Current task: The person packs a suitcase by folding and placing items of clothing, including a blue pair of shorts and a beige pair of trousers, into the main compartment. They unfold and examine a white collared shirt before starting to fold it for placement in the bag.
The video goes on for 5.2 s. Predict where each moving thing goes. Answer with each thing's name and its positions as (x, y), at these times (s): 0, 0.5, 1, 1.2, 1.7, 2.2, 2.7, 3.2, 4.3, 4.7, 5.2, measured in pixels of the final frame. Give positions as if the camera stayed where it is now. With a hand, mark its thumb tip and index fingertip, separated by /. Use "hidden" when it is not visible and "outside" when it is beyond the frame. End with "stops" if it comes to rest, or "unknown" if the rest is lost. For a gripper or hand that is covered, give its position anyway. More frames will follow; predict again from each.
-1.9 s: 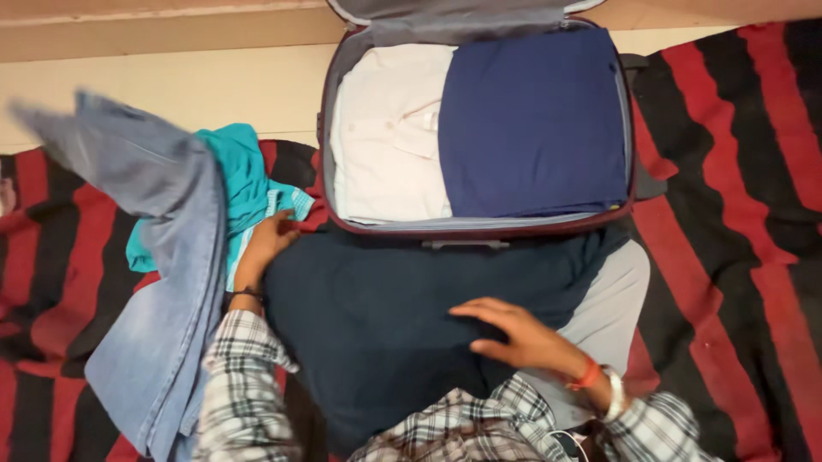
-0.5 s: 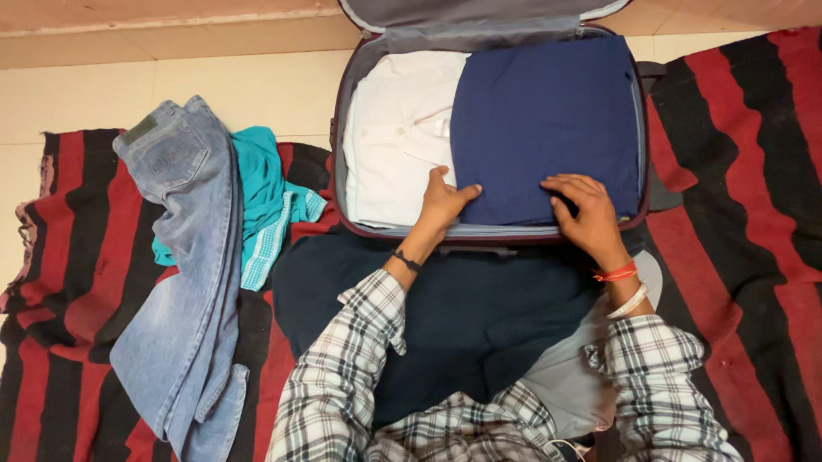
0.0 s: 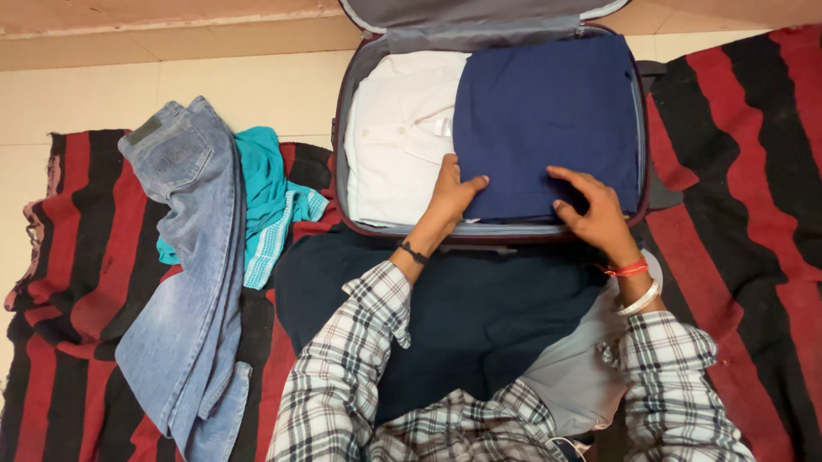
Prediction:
navy blue drawstring trousers: (546, 131) (553, 135) (548, 131) (539, 140) (527, 142) (496, 171) (460, 231) (443, 242) (415, 255) stops
left hand: (488, 177)/(472, 154) (497, 156)/(490, 147) (520, 206)/(518, 181) (531, 213)/(520, 183) (508, 195)/(487, 180) (453, 203)/(427, 167) (386, 255)/(379, 221) (393, 282)/(381, 254) (345, 271)/(324, 246) (344, 273)/(329, 269) (406, 273)/(389, 236)
right hand: (557, 205)/(552, 170) (537, 223)/(548, 167) (552, 201)/(551, 160) (537, 205)/(534, 164) (525, 220)/(538, 175) (601, 219)/(595, 204) (556, 253)/(573, 255) (562, 272)/(559, 271) (516, 266)/(506, 253) (515, 272)/(511, 257) (476, 253)/(478, 224)

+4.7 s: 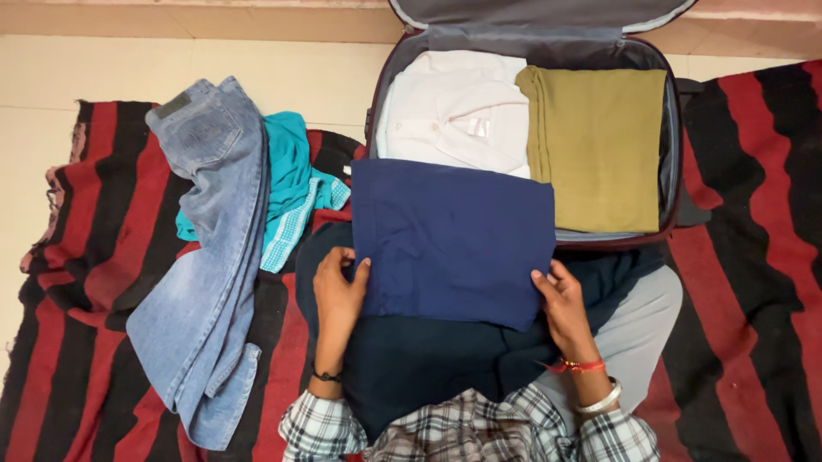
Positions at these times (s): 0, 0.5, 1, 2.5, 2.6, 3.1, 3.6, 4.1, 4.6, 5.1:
navy blue drawstring trousers: (452, 244) (454, 238) (460, 236) (556, 259) (555, 261) (541, 264) (544, 257) stops
left hand: (366, 259)/(352, 254) (429, 264)/(415, 226) (400, 248)/(400, 235) (355, 244)/(354, 220) (354, 244)/(354, 220) (347, 256)/(338, 232) (438, 245)/(429, 211) (470, 249)/(467, 213) (470, 253)/(467, 214) (512, 274)/(513, 243)
right hand: (535, 274)/(531, 259) (502, 250)/(505, 221) (492, 223)/(489, 205) (769, 275)/(772, 242) (763, 275)/(766, 244) (725, 273)/(735, 249) (601, 241)/(615, 204) (700, 244)/(732, 220) (669, 305)/(691, 279) (717, 261)/(710, 252)

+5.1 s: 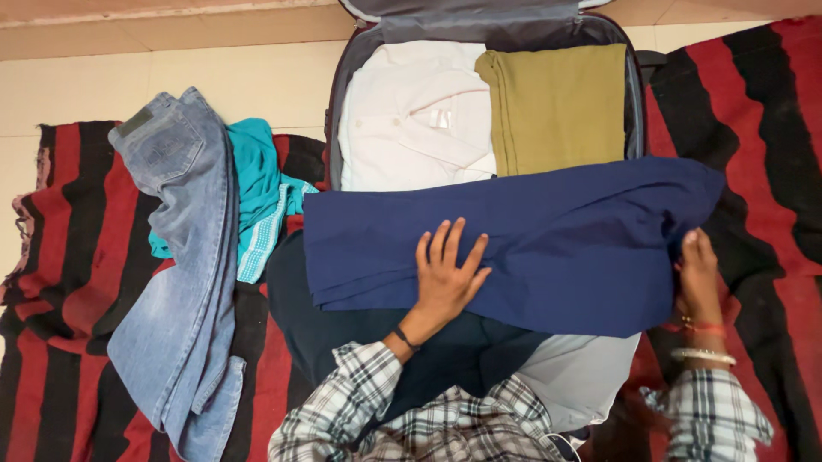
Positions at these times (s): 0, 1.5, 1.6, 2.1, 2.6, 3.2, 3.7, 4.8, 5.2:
navy blue drawstring trousers: (514, 248) (513, 249) (512, 248) (512, 244) (531, 241) (512, 258) (482, 257) (482, 257) (472, 258)
left hand: (488, 268)/(484, 237) (456, 261)/(440, 245) (476, 261)/(447, 236) (469, 232)/(443, 206) (331, 237)/(325, 227) (197, 264)/(199, 248) (233, 252)/(210, 231) (355, 295)/(348, 263) (346, 286)/(351, 266)
right hand: (693, 232)/(686, 224) (686, 223)/(677, 221) (684, 224)/(675, 218) (685, 228)/(677, 221) (734, 228)/(735, 222) (770, 225)/(777, 223) (533, 247)/(541, 216) (559, 244)/(583, 207) (459, 280)/(459, 241)

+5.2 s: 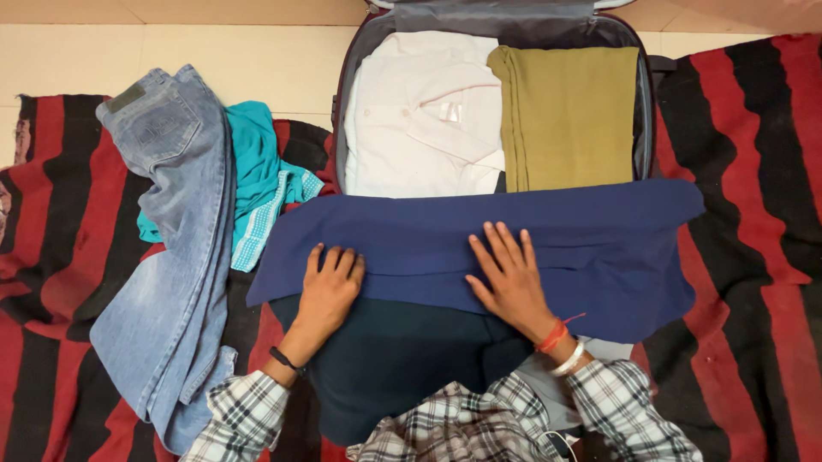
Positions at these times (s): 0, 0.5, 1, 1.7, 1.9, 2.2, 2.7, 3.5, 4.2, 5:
navy blue drawstring trousers: (482, 254) (488, 256) (491, 258) (467, 250) (467, 253) (471, 242) (470, 235) (494, 223) (496, 217) (493, 209)
left hand: (352, 276)/(358, 255) (336, 255)/(337, 233) (269, 254)/(282, 216) (213, 186)/(214, 170) (221, 180)/(221, 170) (236, 159)/(238, 152) (264, 144)/(251, 150) (452, 194)/(462, 163) (333, 166)/(333, 138) (397, 296)/(404, 259)
right hand: (469, 276)/(473, 236) (516, 257)/(497, 217) (646, 231)/(636, 212) (674, 221)/(672, 205) (701, 201)/(696, 191) (688, 156)/(683, 153) (686, 147)/(687, 145) (485, 195)/(477, 159) (601, 168)/(605, 138) (498, 305)/(508, 259)

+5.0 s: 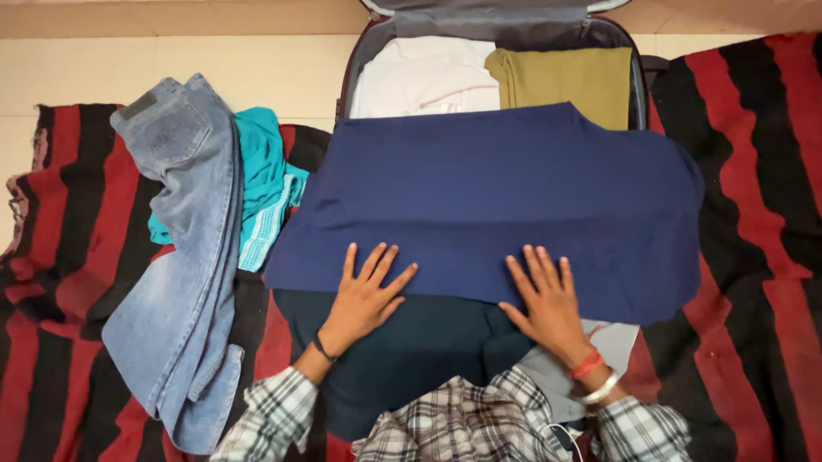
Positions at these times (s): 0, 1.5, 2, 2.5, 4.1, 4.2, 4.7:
navy blue drawstring trousers: (495, 208) (483, 288) (477, 299) (476, 292) (501, 229) (497, 232) (491, 241)
left hand: (401, 295)/(408, 258) (246, 360)/(254, 336) (255, 386)/(267, 345) (225, 318)/(229, 313) (205, 14)/(194, 10) (224, 16)/(220, 10) (345, 78)/(340, 59)
right hand: (502, 303)/(510, 257) (686, 397)/(674, 360) (662, 398)/(659, 385) (447, 388)/(444, 319) unknown

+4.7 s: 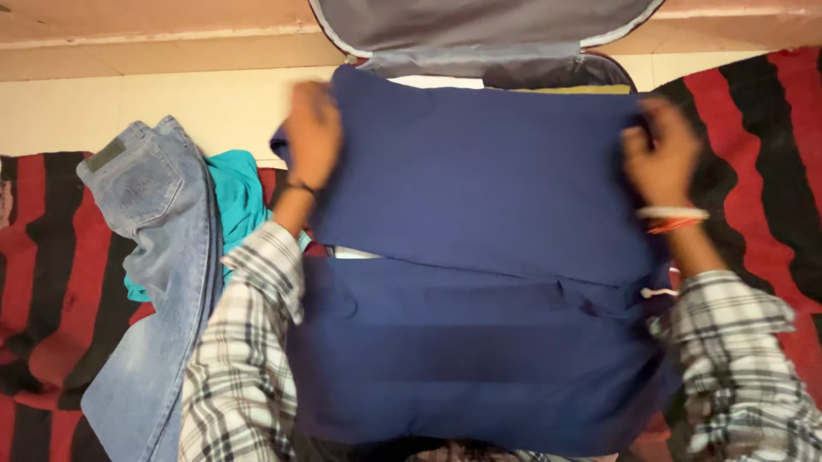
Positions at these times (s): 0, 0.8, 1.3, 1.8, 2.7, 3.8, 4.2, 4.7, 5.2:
navy blue drawstring trousers: (480, 263) (485, 263) (482, 263) (480, 263) (480, 263) (498, 270) (511, 274) (506, 273) (472, 271)
left hand: (326, 104)/(320, 85) (334, 137)/(328, 117) (326, 136)/(321, 125) (265, 167)/(253, 155) (300, 294)/(271, 273) (428, 105)/(427, 97) (422, 63)/(410, 57) (412, 72)/(400, 68) (188, 163)/(182, 147)
right hand: (631, 133)/(642, 111) (574, 174)/(582, 138) (577, 176)/(584, 141) (581, 193)/(591, 156) (617, 315)/(646, 284) (522, 410)/(525, 403) (544, 414)/(565, 409) (572, 392)/(582, 397) (713, 351)/(731, 340)

